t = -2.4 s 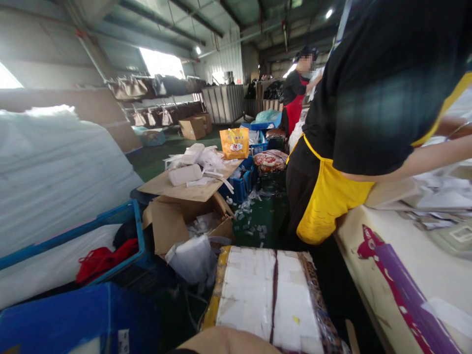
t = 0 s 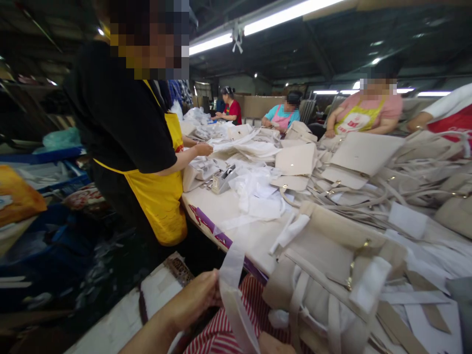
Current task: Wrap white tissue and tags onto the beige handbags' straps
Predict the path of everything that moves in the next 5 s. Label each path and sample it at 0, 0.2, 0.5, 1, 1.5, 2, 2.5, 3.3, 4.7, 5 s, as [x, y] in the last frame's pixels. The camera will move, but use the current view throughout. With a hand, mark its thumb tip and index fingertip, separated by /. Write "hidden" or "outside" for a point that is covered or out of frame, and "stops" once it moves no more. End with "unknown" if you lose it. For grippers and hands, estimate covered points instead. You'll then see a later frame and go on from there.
white tissue sleeve: [235, 290] [210, 285] [194, 316] outside outside outside outside [170, 353] outside [224, 337]
beige handbag with straps: hidden hidden hidden [331, 279] [322, 279] [290, 272] [297, 268] [305, 267] [296, 263] [299, 265]
left hand: [223, 268]/[238, 285] [202, 245]/[220, 241] unknown

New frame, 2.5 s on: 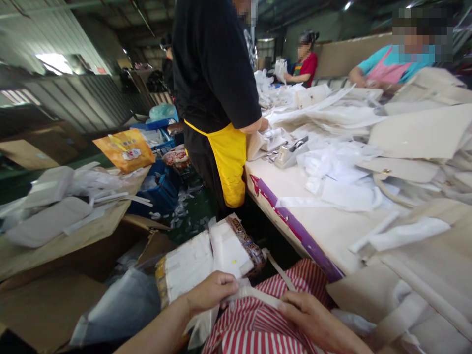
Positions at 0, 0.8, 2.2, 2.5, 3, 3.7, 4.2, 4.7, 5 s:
white tissue sleeve: [236, 293] [241, 290] [292, 320] [298, 308] [292, 287] [276, 304] [281, 308] [305, 312] [352, 314]
beige handbag with straps: [417, 285] [438, 292] [431, 282] [441, 288] [458, 275] outside outside outside outside
left hand: [241, 287]/[234, 300] [238, 287]/[235, 303] [288, 302]/[287, 315] [301, 303]/[305, 300] [205, 315]/[205, 308] [282, 287]/[285, 290] unknown
right hand: [278, 304]/[285, 320] [288, 305]/[288, 318] unknown

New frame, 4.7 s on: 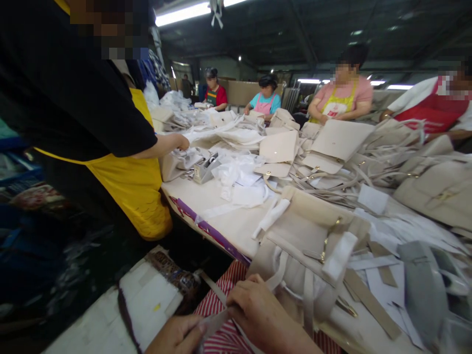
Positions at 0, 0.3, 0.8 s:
white tissue sleeve: [214, 323] [243, 298] [238, 308]
left hand: [213, 320]/[204, 347] [241, 293]/[239, 317] [236, 303]/[232, 329]
right hand: [231, 308]/[230, 314] [268, 274]/[262, 265] [272, 280]/[272, 303]

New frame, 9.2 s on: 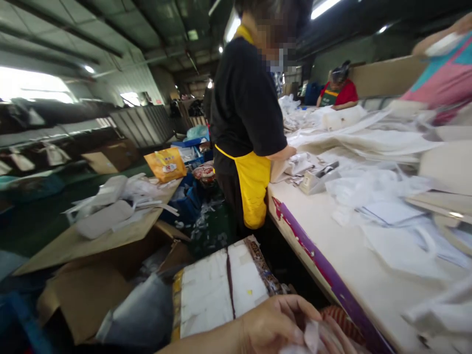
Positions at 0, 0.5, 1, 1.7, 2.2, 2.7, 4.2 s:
white tissue sleeve: [310, 339] [277, 323] [292, 331] outside outside [287, 341] [313, 342]
left hand: [306, 345]/[316, 317] [276, 308]/[282, 284] [272, 299]/[285, 288] outside/[334, 352] outside [309, 321]/[303, 322] [326, 338]/[320, 336]

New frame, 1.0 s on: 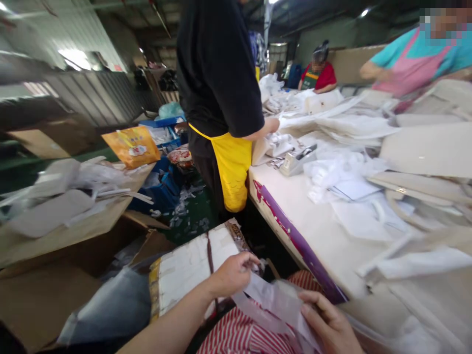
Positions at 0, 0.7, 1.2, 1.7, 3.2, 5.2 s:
white tissue sleeve: [269, 303] [312, 319] [290, 330] [264, 313] [287, 311] [307, 332]
beige handbag with straps: [424, 295] outside outside outside hidden hidden
left hand: [251, 277]/[263, 265] [307, 319]/[304, 315] [315, 323]/[306, 324] [284, 292]/[279, 293] [299, 306]/[293, 304] [305, 333]/[308, 333]
right hand: [304, 309]/[299, 304] [327, 331]/[327, 345] outside outside unknown

